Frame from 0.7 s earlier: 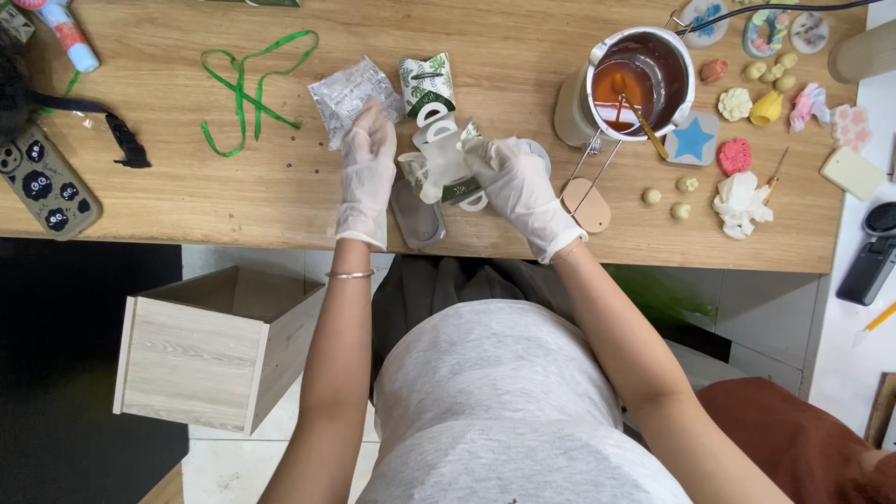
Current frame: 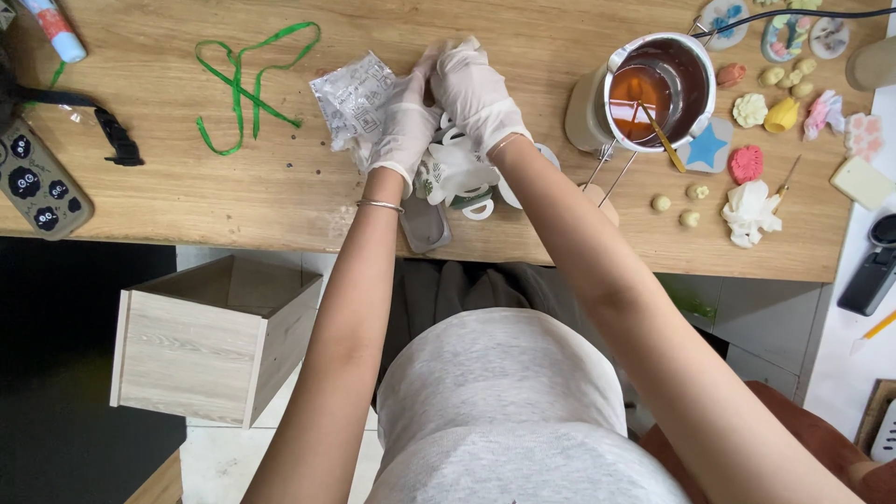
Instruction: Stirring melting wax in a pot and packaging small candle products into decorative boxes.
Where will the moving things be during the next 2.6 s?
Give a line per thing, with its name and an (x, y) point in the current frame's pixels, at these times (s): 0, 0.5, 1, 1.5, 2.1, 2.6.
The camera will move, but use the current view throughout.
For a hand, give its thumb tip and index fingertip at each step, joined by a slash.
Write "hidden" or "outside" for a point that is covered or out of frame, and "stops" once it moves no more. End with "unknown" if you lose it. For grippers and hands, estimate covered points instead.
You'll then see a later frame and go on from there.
green and white leaf-print gift box: (449, 77) (454, 75) (447, 83) (450, 91) (451, 94) (553, 78)
plastic-wrapped pale blue candle: hidden hidden hidden (458, 77) (464, 50) (505, 152)
left hand: (442, 95)/(428, 40) (448, 91)/(426, 47) (442, 69)/(427, 58) (422, 99)/(424, 92) (410, 104)/(412, 78) (512, 171)/(499, 117)
right hand: (437, 70)/(449, 50) (490, 57)/(497, 66) (466, 61)/(469, 62) (455, 92)/(479, 67) (471, 57)/(489, 53) (562, 141)/(534, 120)

